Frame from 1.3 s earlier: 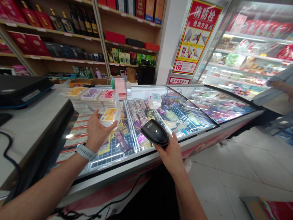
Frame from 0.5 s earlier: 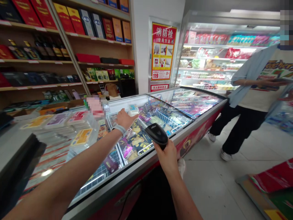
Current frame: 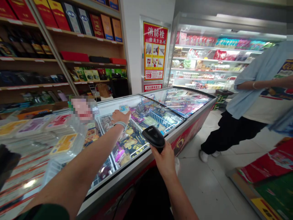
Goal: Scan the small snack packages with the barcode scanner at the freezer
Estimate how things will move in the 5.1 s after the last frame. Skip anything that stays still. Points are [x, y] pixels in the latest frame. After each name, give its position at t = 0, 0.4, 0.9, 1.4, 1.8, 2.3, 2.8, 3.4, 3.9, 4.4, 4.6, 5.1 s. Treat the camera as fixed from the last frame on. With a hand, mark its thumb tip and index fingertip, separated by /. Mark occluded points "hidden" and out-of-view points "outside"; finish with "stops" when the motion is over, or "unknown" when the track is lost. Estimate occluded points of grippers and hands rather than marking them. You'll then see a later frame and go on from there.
black barcode scanner: [154, 137] [149, 139] [121, 151] [111, 157] [110, 157] [112, 156] [114, 155] [129, 145] [152, 134] [150, 135] [147, 137] [121, 151]
blue-label snack box: [124, 109] [122, 115] [87, 142] [90, 144] [89, 144] [82, 143] [59, 145] [63, 141] stops
purple-label snack box: hidden hidden [126, 112] [126, 112] [126, 112] [126, 112] [126, 112] [126, 112] [126, 112] [125, 112] [124, 117] [94, 144]
left hand: [131, 111]/[120, 111] [124, 121]/[116, 114] [85, 154]/[78, 139] [85, 156]/[80, 142] [85, 157]/[79, 142] [83, 155]/[70, 141] [68, 150]/[50, 146] [102, 141]/[91, 129] [131, 115]/[118, 111] [129, 115]/[121, 113] [125, 126]/[118, 117] [86, 158]/[79, 143]
right hand: [153, 144]/[155, 142] [148, 147]/[151, 143] [122, 160]/[124, 156] [113, 167]/[115, 162] [113, 167]/[115, 164] [113, 166]/[115, 160] [115, 166]/[118, 163] [130, 154]/[131, 149] [150, 141]/[153, 138] [150, 142]/[152, 139] [147, 145]/[149, 142] [123, 161]/[124, 156]

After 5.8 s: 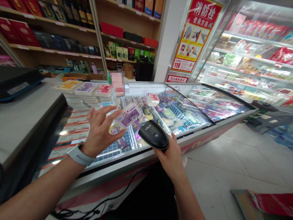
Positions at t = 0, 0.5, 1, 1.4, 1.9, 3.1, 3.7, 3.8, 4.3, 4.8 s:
black barcode scanner: [153, 134] [154, 134] [155, 134] [156, 133] [161, 134] [188, 134] [176, 134] [171, 134] [159, 137] [160, 137]
purple-label snack box: [130, 116] [129, 116] [107, 106] [104, 106] stops
red-label snack box: [153, 98] [153, 98] [153, 98] [153, 98] [153, 98] [155, 98] [146, 117] [142, 118] [139, 119] [140, 119]
left hand: [123, 127]/[121, 111] [124, 127]/[121, 112] [112, 115]/[99, 107] [119, 116]/[95, 96] [119, 116]/[100, 96] [159, 102]/[150, 99] [143, 127]/[143, 112] [139, 128]/[140, 114] [134, 128]/[136, 113] [134, 128]/[137, 113]
right hand: [155, 144]/[156, 140] [155, 144]/[156, 141] [156, 144]/[158, 141] [157, 143]/[159, 141] [161, 143]/[163, 139] [187, 139]/[187, 139] [175, 141]/[175, 139] [170, 142]/[170, 139] [160, 146]/[161, 142] [161, 145]/[163, 142]

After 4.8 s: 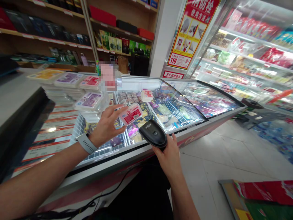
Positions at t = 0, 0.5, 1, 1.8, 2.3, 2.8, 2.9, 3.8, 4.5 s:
black barcode scanner: [153, 133] [153, 133] [153, 133] [155, 132] [158, 131] [179, 134] [182, 135] [182, 138] [157, 141]
red-label snack box: [131, 115] [132, 115] [131, 115] [86, 97] stops
red-label snack box: [147, 94] [147, 94] [147, 94] [147, 94] [147, 94] [147, 94] [148, 95] [147, 100] [136, 119]
left hand: [125, 124]/[128, 108] [125, 124]/[128, 108] [125, 125]/[128, 108] [93, 108]/[76, 93] [118, 121]/[108, 99] unknown
right hand: [153, 142]/[156, 139] [153, 142]/[156, 138] [154, 142]/[156, 138] [155, 141]/[157, 138] [159, 139]/[160, 137] [178, 142]/[178, 140] [181, 142]/[182, 139] [181, 146]/[181, 141] [158, 150]/[160, 146]

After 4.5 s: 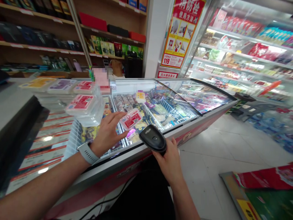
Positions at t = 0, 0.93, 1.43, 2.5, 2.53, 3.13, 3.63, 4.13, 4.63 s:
black barcode scanner: [153, 139] [154, 137] [155, 133] [159, 134] [159, 134] [165, 133] [182, 134] [179, 132] [148, 132]
red-label snack box: [132, 120] [133, 120] [117, 106] hidden hidden hidden hidden hidden [71, 120]
yellow-label snack box: [141, 95] [141, 95] [141, 95] [141, 95] [141, 95] [141, 95] [142, 96] [135, 104] [122, 118]
left hand: [129, 128]/[127, 114] [129, 129]/[129, 115] [117, 119]/[107, 102] unknown
right hand: [154, 147]/[156, 143] [155, 145]/[157, 143] [155, 142]/[157, 139] [159, 142]/[161, 139] [159, 142]/[161, 139] [165, 140]/[166, 139] [181, 140]/[181, 136] [179, 139]/[179, 135] [150, 141]/[152, 137]

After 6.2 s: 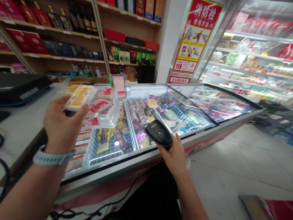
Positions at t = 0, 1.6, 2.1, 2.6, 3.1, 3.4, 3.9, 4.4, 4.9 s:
black barcode scanner: [158, 133] [160, 133] [160, 133] [166, 133] [173, 133] [173, 134] [162, 137] [159, 139] [159, 139]
red-label snack box: [98, 106] hidden [91, 119] stops
yellow-label snack box: [80, 97] [93, 121] hidden hidden hidden hidden hidden hidden hidden
yellow-label snack box: [152, 103] [152, 103] [152, 103] [152, 103] [152, 103] [152, 105] [140, 121] stops
right hand: [158, 141]/[160, 139] [160, 141]/[162, 139] [161, 141]/[163, 139] [165, 140]/[168, 135] [173, 140]/[174, 137] [172, 142]/[174, 138] [164, 146]/[166, 142] [160, 148]/[164, 146] [161, 148]/[164, 147]

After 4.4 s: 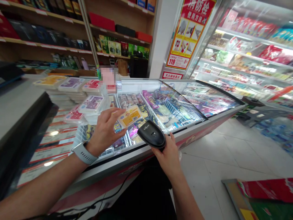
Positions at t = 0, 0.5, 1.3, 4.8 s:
black barcode scanner: [152, 134] [152, 134] [154, 133] [60, 94]
yellow-label snack box: [130, 117] [130, 117] [89, 98] [66, 114]
left hand: [125, 126]/[126, 111] [126, 126]/[126, 111] [96, 114]/[76, 95] [58, 110]/[57, 106]
right hand: [153, 143]/[156, 141] [153, 143]/[156, 142] [155, 142]/[157, 141] [115, 122]/[117, 120]

